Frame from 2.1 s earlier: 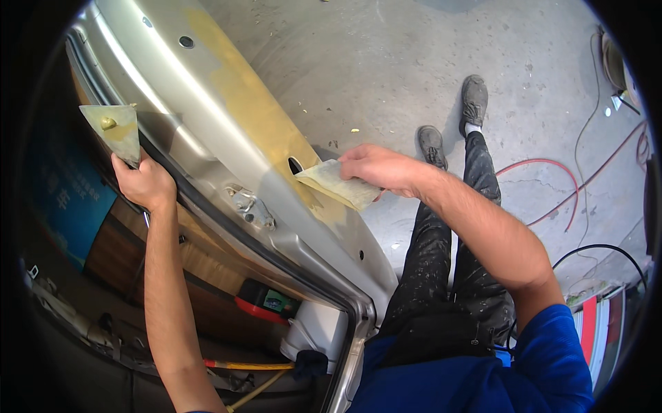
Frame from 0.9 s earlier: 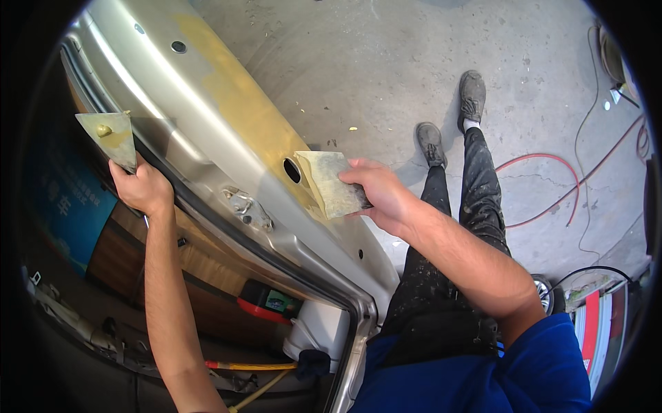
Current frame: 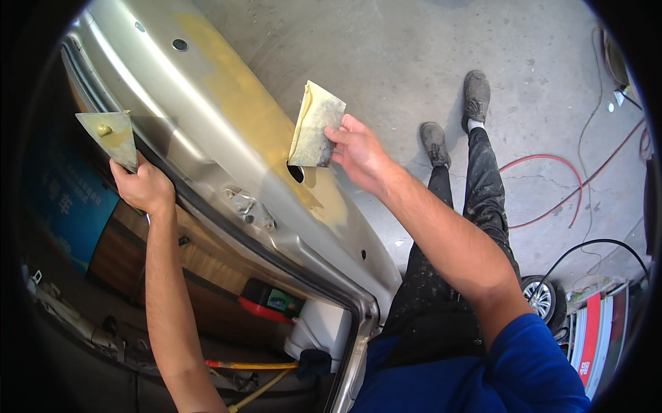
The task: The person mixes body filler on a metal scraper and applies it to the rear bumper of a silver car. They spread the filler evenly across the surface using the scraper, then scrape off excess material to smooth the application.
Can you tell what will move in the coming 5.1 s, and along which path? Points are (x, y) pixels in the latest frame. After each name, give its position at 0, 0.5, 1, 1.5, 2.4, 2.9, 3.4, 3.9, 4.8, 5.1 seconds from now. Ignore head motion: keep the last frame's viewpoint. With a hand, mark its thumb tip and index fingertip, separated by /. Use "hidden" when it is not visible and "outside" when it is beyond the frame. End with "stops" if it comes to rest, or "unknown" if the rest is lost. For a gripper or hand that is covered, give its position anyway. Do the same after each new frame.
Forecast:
triangular metal putty knife: (113, 138) (114, 137) (114, 136) (113, 138) (114, 138) (118, 131) (353, 196) (342, 176) (290, 178) (156, 196)
rectangular metal filler scraper: (316, 126) (304, 134) (307, 125) (312, 130) (352, 118) (385, 132) (561, 240) (466, 156) (384, 236) (392, 168)
left hand: (132, 149)/(123, 149) (131, 149)/(123, 149) (131, 148)/(123, 148) (131, 148)/(123, 149) (131, 149)/(123, 149) (135, 147)/(125, 148) (378, 237)/(356, 208) (363, 215)/(351, 203) (315, 219)/(300, 209) (177, 198)/(162, 197)
right hand: (327, 126)/(321, 121) (312, 129)/(303, 121) (316, 122)/(306, 113) (325, 127)/(316, 119) (361, 122)/(354, 103) (405, 129)/(394, 119) (556, 281)/(590, 233) (502, 189)/(485, 168) (419, 241)/(393, 249) (406, 168)/(390, 152)

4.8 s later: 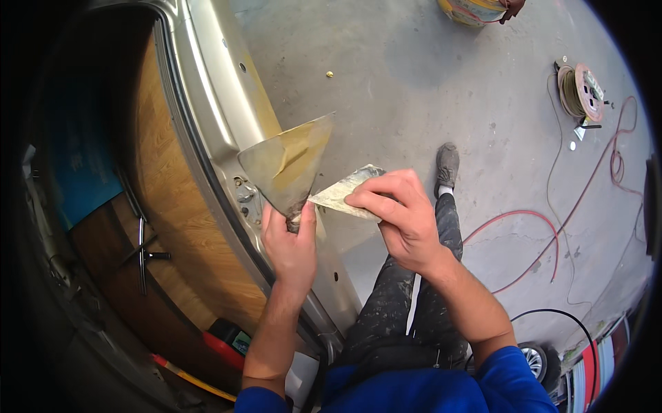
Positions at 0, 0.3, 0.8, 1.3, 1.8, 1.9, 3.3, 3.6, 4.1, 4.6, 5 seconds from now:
triangular metal putty knife: (289, 169) (176, 173) (135, 190) (133, 198) (142, 192) (145, 190) (148, 189) (148, 188) stops
rectangular metal filler scraper: (350, 193) (362, 186) (310, 189) (302, 191) (301, 187) (297, 181) (289, 167) (288, 174) (295, 170) (288, 170) (302, 186)
left hand: (300, 206)/(291, 196) (191, 181)/(180, 177) (159, 182)/(150, 183) (159, 181)/(155, 203) (161, 180)/(160, 202) (167, 178)/(166, 201) (171, 178)/(169, 200) unknown
right hand: (377, 208)/(356, 195) (374, 187)/(362, 175) (317, 189)/(306, 181) (310, 192)/(297, 185) (305, 187)/(292, 182) (305, 188)/(291, 179) (294, 175)/(283, 163) (301, 185)/(289, 167) (298, 168)/(283, 164) (299, 185)/(286, 166) (308, 187)/(294, 183)

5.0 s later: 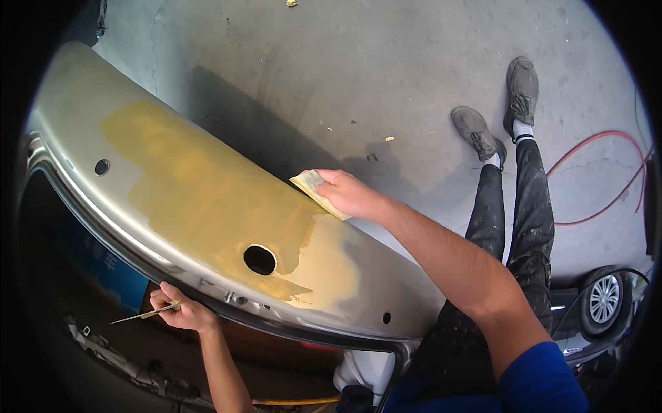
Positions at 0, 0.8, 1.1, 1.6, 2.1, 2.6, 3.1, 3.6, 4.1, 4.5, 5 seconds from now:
rectangular metal filler scraper: (314, 190) (320, 185) (314, 190) (286, 236) (297, 306) (336, 204) (316, 236) (289, 357) (336, 200) (326, 234) (291, 343)
right hand: (323, 189)/(304, 188) (319, 181)/(306, 178) (310, 187)/(296, 184) (311, 253)/(278, 230) (316, 319)/(287, 294) (347, 208)/(326, 197) (335, 256)/(307, 227) (318, 358)/(285, 330) (349, 206)/(329, 193) (347, 259)/(319, 228) (314, 357)/(283, 335)

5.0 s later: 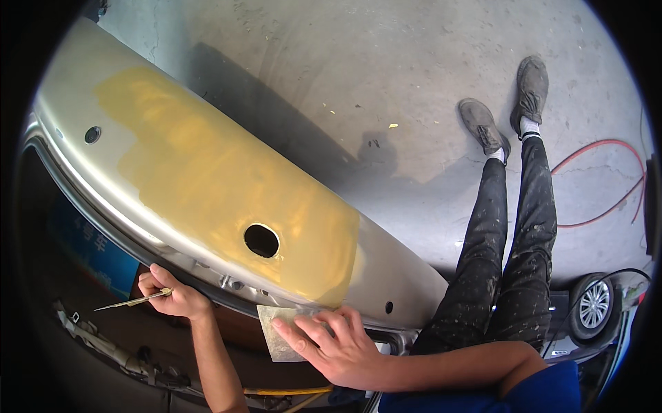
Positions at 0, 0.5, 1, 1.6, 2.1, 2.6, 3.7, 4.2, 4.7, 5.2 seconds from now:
rectangular metal filler scraper: (289, 332) (353, 190) (328, 217) (294, 330) (344, 191) (303, 287) (318, 253) (363, 198) (339, 218) (333, 278)
right hand: (312, 347)/(282, 323) (363, 193)/(349, 180) (349, 239)/(322, 208) (325, 350)/(294, 320) (355, 197)/(336, 182) (330, 314)/(299, 279) (346, 280)/(316, 243) (380, 213)/(360, 189) (359, 241)/(333, 211) (371, 298)/(338, 266)

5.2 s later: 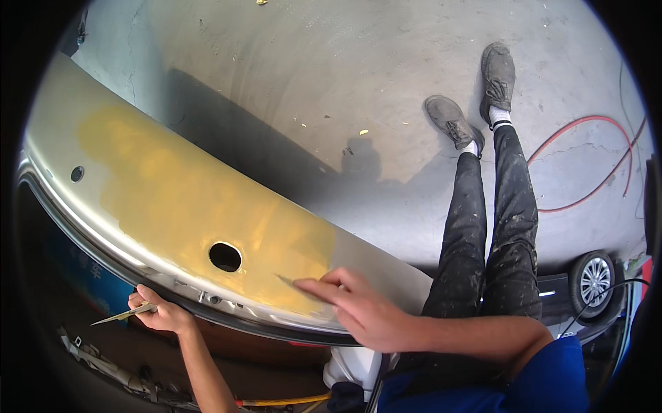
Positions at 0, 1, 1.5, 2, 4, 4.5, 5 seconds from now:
triangular metal putty knife: (127, 314) (115, 321) (118, 324) (113, 333) hidden hidden (143, 338)
rectangular metal filler scraper: (301, 288) (309, 197) (280, 206) (263, 204) (231, 175) (228, 172) (246, 158)
left hand: (135, 286)/(149, 305) (128, 297)/(141, 306) (127, 299)/(141, 311) (128, 306)/(141, 315) unknown
right hand: (341, 304)/(304, 276) (327, 210)/(300, 191) (300, 215)/(271, 198) (279, 216)/(254, 202) (250, 184)/(227, 172) (249, 180)/(225, 169) (265, 169)/(243, 157)

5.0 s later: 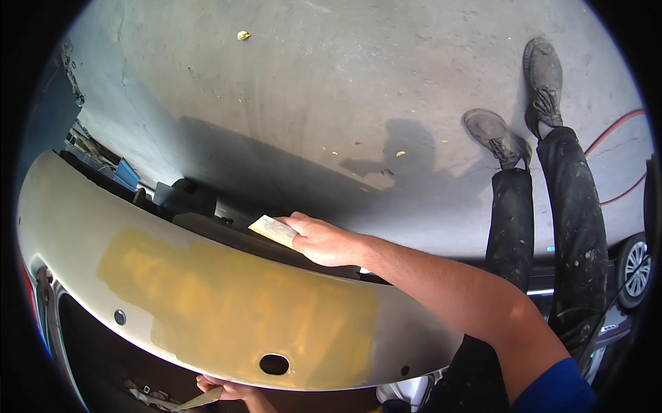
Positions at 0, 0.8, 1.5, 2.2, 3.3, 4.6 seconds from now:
triangular metal putty knife: (205, 399) (187, 392) (188, 392) (181, 386) (179, 388) (190, 363)
rectangular metal filler scraper: (275, 230) (349, 261) (339, 264) (340, 327) (358, 302) (361, 347)
left hand: (203, 378)/(217, 383) (191, 369)/(206, 377) (191, 369)/(205, 375) (189, 361)/(202, 369) (187, 363)/(202, 373) (194, 348)/(193, 347)
right hand: (297, 242)/(272, 228) (368, 270)/(340, 255) (362, 272)/(335, 257) (369, 343)/(335, 321) (384, 321)/(355, 299) (389, 363)/(361, 340)

